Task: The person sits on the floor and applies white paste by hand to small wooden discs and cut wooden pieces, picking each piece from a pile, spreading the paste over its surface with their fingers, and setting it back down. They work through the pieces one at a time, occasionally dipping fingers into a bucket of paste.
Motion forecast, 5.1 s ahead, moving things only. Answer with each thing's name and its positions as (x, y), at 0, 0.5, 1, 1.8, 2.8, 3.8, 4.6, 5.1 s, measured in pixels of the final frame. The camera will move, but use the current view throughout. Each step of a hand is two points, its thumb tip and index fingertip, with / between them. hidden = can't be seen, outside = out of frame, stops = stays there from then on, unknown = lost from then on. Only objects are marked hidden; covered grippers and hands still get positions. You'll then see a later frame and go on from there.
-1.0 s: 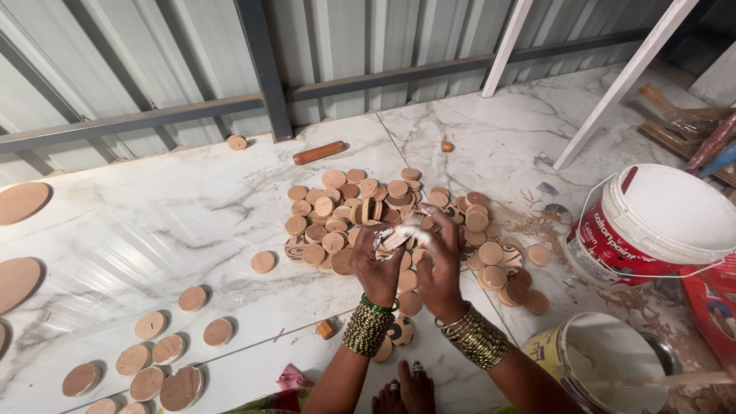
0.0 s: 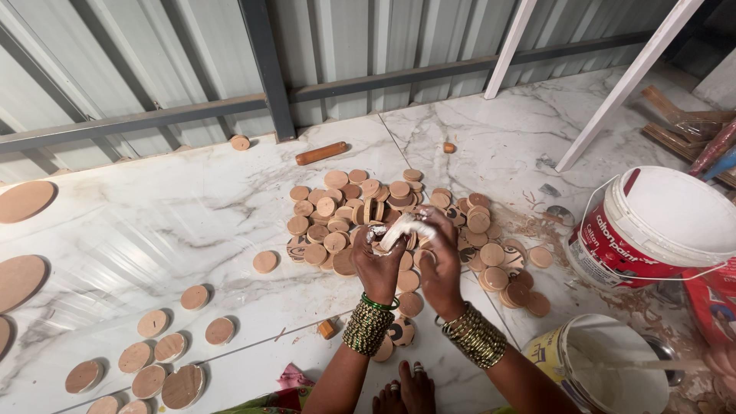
left hand: (403, 237)/(387, 230) (407, 238)/(395, 229) (407, 241)/(394, 229) (406, 240)/(394, 230) (416, 244)/(402, 232) (417, 243)/(401, 230) (406, 236)/(390, 229) (403, 234)/(387, 229)
right hand: (426, 254)/(413, 222) (438, 237)/(436, 204) (436, 248)/(416, 227) (432, 251)/(416, 223) (447, 243)/(433, 220) (451, 237)/(440, 207) (427, 243)/(422, 214) (439, 245)/(417, 219)

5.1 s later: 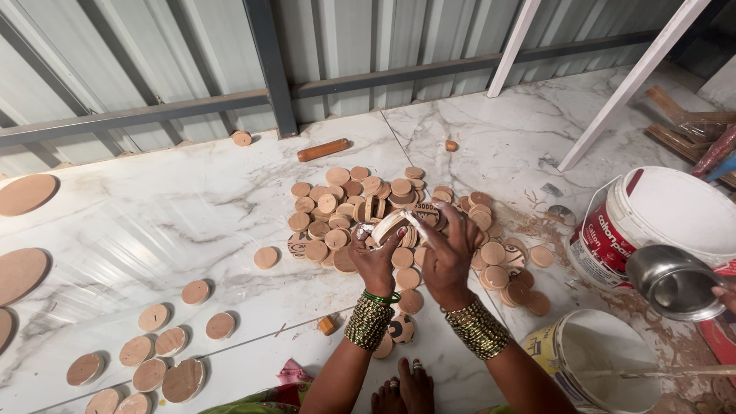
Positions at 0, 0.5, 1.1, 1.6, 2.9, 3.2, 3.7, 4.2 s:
right hand: (438, 243)/(417, 217) (430, 250)/(410, 216) (434, 240)/(427, 211) (424, 247)/(402, 226) (435, 237)/(419, 210) (426, 255)/(399, 231) (408, 252)/(386, 231) (427, 254)/(409, 228)

